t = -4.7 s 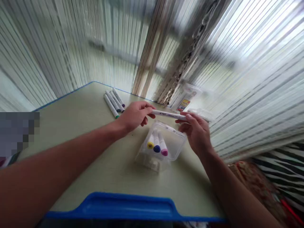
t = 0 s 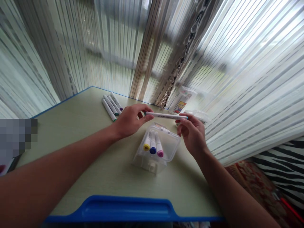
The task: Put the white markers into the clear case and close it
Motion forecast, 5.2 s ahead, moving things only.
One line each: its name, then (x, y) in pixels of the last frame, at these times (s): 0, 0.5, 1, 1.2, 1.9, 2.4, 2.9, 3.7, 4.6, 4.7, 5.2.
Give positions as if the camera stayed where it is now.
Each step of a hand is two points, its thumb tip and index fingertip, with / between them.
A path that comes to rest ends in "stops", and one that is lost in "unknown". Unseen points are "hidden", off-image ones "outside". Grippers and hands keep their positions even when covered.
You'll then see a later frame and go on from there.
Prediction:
white marker with turquoise ends: (166, 116) (167, 117) (163, 120) (165, 120) (167, 114) (173, 135) (190, 191) (166, 150) stops
white marker with green ends: (109, 110) (109, 110) (109, 110) (109, 110) (109, 110) (109, 110) (109, 110) (109, 110) (109, 110) (109, 110) (102, 105)
left hand: (154, 117)/(153, 115) (159, 118)/(157, 114) (150, 120)/(150, 120) (150, 119)/(151, 119) (153, 107)/(152, 107) (149, 106)/(153, 114) (156, 117)/(157, 125) (157, 118)/(158, 126) (138, 118)/(141, 118) (130, 114)/(132, 109) (110, 113)/(108, 101)
right hand: (181, 119)/(180, 116) (181, 121)/(179, 118) (173, 126)/(176, 121) (174, 125)/(177, 121) (180, 121)/(181, 116) unknown

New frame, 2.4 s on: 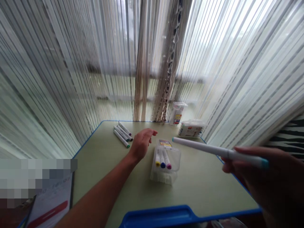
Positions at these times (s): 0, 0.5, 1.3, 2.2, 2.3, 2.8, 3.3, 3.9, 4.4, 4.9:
white marker with turquoise ends: (176, 149) (194, 188) (174, 162) stops
white marker with green ends: (122, 139) (122, 139) (122, 139) (122, 139) (122, 139) (117, 135) (143, 119) (162, 133) stops
left hand: (153, 130)/(157, 134) (160, 137)/(163, 142) (161, 137)/(163, 142) (146, 139)/(149, 137) (139, 137)/(140, 132) (124, 140)/(120, 131) (144, 124)/(143, 122) (159, 137)/(159, 131) (151, 127)/(155, 128) (151, 126)/(153, 128)

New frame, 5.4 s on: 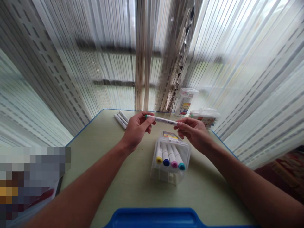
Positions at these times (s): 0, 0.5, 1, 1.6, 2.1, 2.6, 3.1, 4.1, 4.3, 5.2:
white marker with green ends: (163, 120) (165, 122) (191, 120) (175, 123) (168, 122) stops
left hand: (156, 118)/(154, 116) (161, 124)/(165, 120) (161, 123)/(163, 119) (162, 122)/(163, 122) (163, 123)/(160, 121) (158, 119)/(160, 121) (163, 125)/(160, 120) (163, 125)/(159, 124) (161, 122)/(160, 121) (164, 126)/(159, 123)

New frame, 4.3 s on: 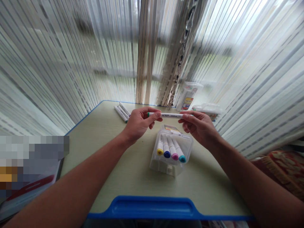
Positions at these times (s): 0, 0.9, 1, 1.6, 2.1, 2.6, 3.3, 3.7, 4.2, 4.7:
left hand: (163, 115)/(162, 113) (166, 118)/(161, 115) (165, 118)/(161, 115) (159, 111)/(161, 112) (158, 109)/(160, 109) (161, 114)/(160, 113) (153, 109)/(158, 108) (159, 113)/(159, 109) (163, 115)/(161, 113) (152, 108)/(158, 109)
right hand: (182, 116)/(180, 114) (180, 119)/(180, 113) (180, 120)/(179, 114) (186, 113)/(181, 114) (188, 111)/(181, 111) (184, 114)/(179, 113) (188, 110)/(181, 110) (185, 112)/(181, 110) (183, 115)/(180, 114) (190, 110)/(181, 110)

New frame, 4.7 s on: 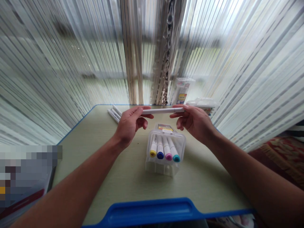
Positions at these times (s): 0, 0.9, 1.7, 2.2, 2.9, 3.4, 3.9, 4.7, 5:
left hand: (144, 109)/(150, 109) (154, 113)/(152, 112) (156, 117)/(152, 115) (150, 111)/(152, 110) (156, 117)/(152, 116) (147, 110)/(151, 110) (153, 112)/(152, 110) (146, 112)/(151, 111) (149, 113)/(152, 113)
right hand: (183, 107)/(174, 108) (176, 112)/(175, 114) (174, 115)/(173, 113) (178, 109)/(173, 110) (175, 114)/(173, 113) (180, 108)/(174, 108) stops

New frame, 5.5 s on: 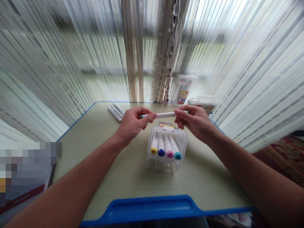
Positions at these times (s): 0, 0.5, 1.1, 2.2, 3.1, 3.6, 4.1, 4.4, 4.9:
left hand: (159, 115)/(154, 116) (148, 108)/(152, 109) (157, 114)/(152, 113) (155, 113)/(152, 113) (147, 105)/(152, 108) (158, 113)/(154, 113) (149, 105)/(153, 108) (152, 107)/(153, 111) (158, 113)/(154, 115)
right hand: (176, 111)/(176, 114) (184, 103)/(176, 106) (175, 113)/(174, 111) (178, 110)/(175, 110) (183, 104)/(176, 107) (175, 113)/(176, 112) (182, 104)/(175, 106) (179, 106)/(176, 108) (177, 109)/(177, 112)

